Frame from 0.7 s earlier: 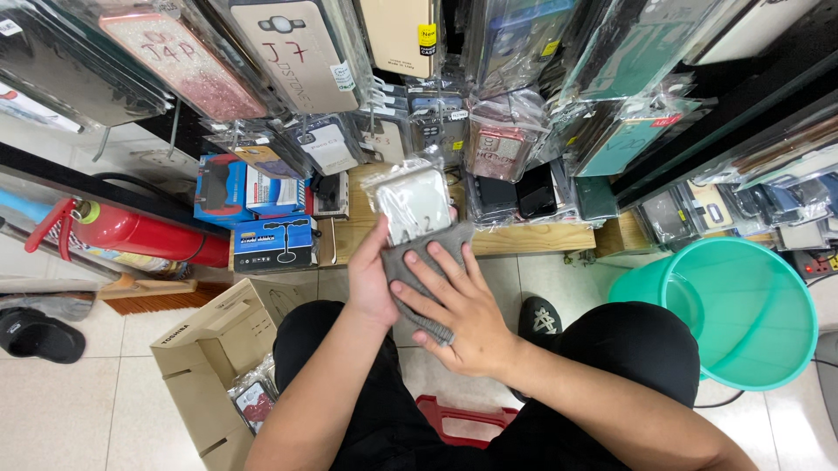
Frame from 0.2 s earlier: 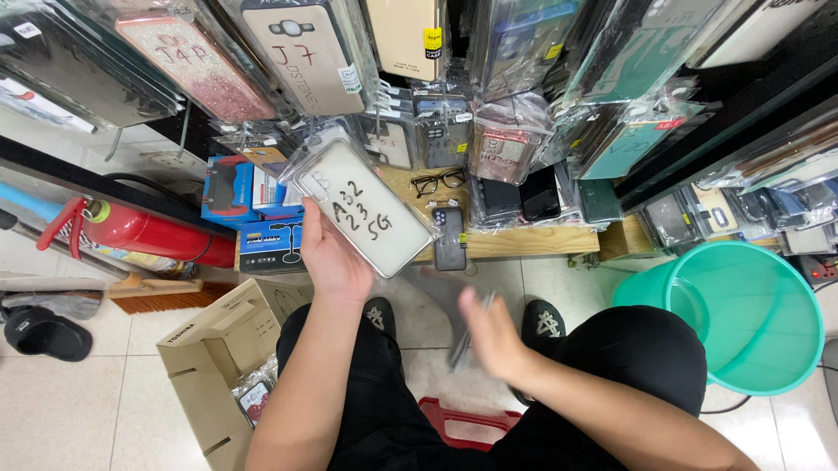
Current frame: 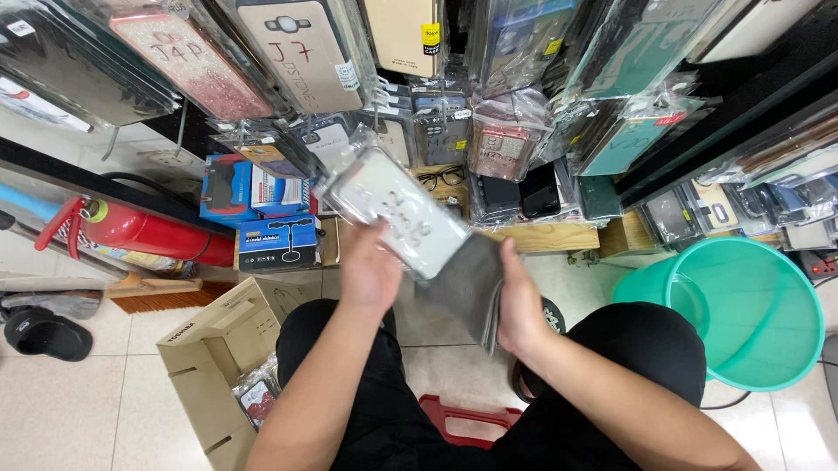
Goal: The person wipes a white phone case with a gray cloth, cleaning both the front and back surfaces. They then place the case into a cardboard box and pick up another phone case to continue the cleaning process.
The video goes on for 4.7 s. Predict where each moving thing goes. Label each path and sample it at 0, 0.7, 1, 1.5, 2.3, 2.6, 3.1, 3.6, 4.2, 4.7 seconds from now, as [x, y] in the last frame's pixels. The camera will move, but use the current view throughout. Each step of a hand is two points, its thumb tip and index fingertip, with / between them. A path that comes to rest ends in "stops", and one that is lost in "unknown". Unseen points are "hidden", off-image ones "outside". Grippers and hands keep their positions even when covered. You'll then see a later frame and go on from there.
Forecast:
white phone case in plastic wrap: [395, 213] [446, 243] [420, 231] [445, 242] [390, 212] [427, 224] [396, 206] [455, 230] [448, 226] [471, 253]
gray cloth: [467, 288] [527, 239] [482, 278] [527, 240] [482, 276] [514, 251] [466, 262] [503, 245] [521, 230] [511, 227]
left hand: [384, 218]/[374, 180] [467, 270]/[453, 251] [449, 258]/[435, 239] [464, 265]/[451, 237] [423, 246]/[418, 229] [452, 263]/[450, 239] [370, 216]/[392, 193] [450, 249]/[463, 216] [426, 237]/[443, 216] [460, 258]/[478, 245]
right hand: [506, 234]/[479, 241] [559, 209]/[520, 204] [504, 236]/[492, 238] [553, 204]/[523, 203] [499, 229]/[482, 241] [535, 217]/[516, 215] [464, 292]/[456, 246] [494, 258]/[493, 204] [516, 234]/[508, 199] [511, 242]/[498, 193]

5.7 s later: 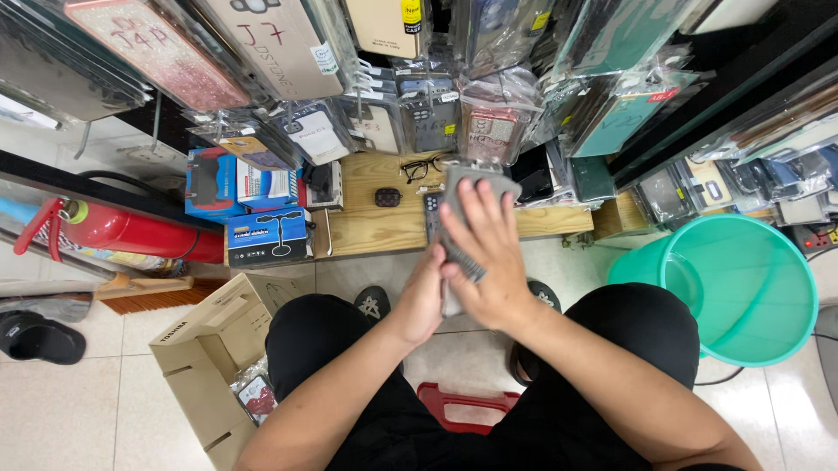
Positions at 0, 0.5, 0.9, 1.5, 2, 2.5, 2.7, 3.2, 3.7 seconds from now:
white phone case in plastic wrap: [461, 238] [462, 243] [426, 220] [488, 279] [409, 228] [450, 252] [456, 255] [460, 257] [421, 234]
gray cloth: [471, 220] [521, 207] [437, 283] [515, 231] [443, 299] [485, 267] [494, 254] [506, 239] [452, 288]
left hand: [440, 239]/[468, 217] [448, 247]/[460, 205] [404, 230]/[441, 209] [495, 289]/[506, 239] [394, 223]/[394, 188] [454, 259]/[437, 206] [461, 263]/[443, 208] [459, 252]/[442, 205] [418, 242]/[404, 196]
right hand: [445, 272]/[440, 206] [532, 168]/[511, 156] [431, 337]/[412, 275] [539, 221]/[509, 172] [467, 325]/[431, 260] [501, 280]/[474, 223] [518, 263]/[483, 211] [542, 242]/[496, 185] [471, 311]/[442, 243]

